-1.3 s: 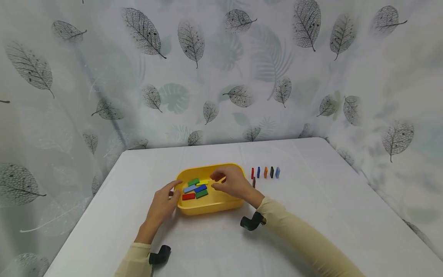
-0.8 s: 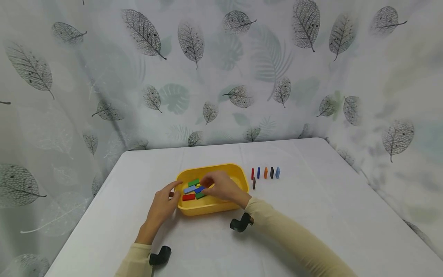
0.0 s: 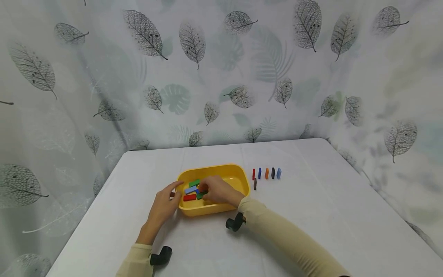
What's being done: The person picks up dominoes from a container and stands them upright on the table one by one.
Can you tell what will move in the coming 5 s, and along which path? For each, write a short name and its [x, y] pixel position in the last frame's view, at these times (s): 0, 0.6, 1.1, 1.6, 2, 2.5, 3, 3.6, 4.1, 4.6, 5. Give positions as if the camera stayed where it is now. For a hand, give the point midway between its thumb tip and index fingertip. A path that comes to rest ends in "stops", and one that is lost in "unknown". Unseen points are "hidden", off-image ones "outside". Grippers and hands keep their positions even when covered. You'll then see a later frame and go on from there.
dark green domino: [201, 196] [201, 197] [202, 196] [203, 194] [203, 191] [205, 189] [208, 187] [211, 183] [216, 181] [223, 179] [229, 176]
right hand: [202, 196] [202, 200] [202, 199] [203, 197] [203, 194] [206, 191] [208, 190] [212, 186] [217, 183] [223, 182] [230, 179]

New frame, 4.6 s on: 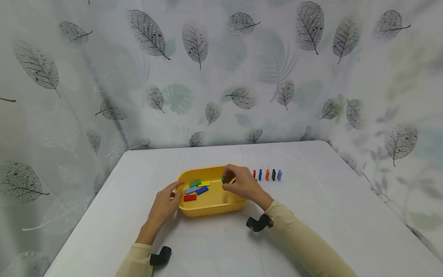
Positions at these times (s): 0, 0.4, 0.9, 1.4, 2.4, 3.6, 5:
dark green domino: [224, 179] [230, 177] [238, 174] [246, 173] [258, 173] [263, 180] [262, 185]
right hand: [224, 182] [231, 179] [239, 177] [246, 175] [258, 175] [265, 182] [266, 184]

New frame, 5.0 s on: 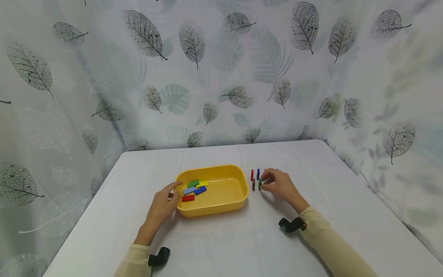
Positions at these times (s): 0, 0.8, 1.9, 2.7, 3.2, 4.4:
right hand: [263, 183] [245, 171] [206, 183] [203, 190] stops

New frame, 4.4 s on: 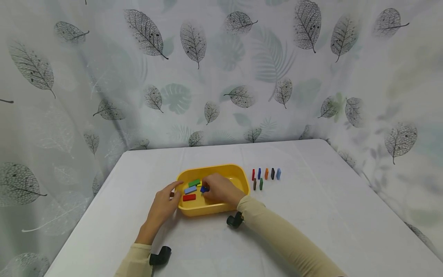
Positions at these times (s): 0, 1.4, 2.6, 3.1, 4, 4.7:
dark blue domino: [204, 189] [218, 175] [252, 168] [261, 168] [270, 175] [269, 181]
right hand: [204, 193] [218, 178] [253, 171] [262, 171] [270, 177] [270, 182]

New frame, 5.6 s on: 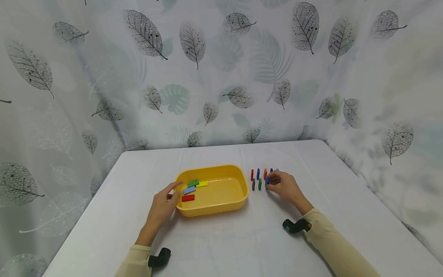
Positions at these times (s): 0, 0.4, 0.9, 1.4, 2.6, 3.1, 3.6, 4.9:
right hand: [269, 183] [269, 181] [263, 178] [239, 179] [191, 193] [186, 197] stops

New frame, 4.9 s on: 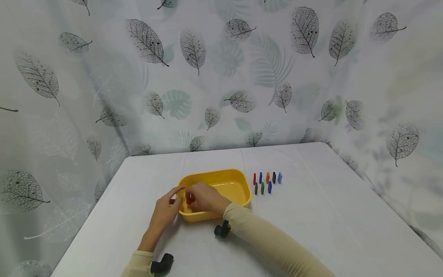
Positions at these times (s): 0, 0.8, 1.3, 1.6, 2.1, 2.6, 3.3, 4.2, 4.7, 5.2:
red domino: [190, 200] [195, 192] [204, 185] [208, 182] [214, 178] [221, 176] [237, 172] [256, 168] [268, 171] [276, 174]
right hand: [190, 204] [194, 196] [204, 189] [208, 186] [214, 182] [221, 179] [236, 176] [256, 172] [267, 173] [275, 177]

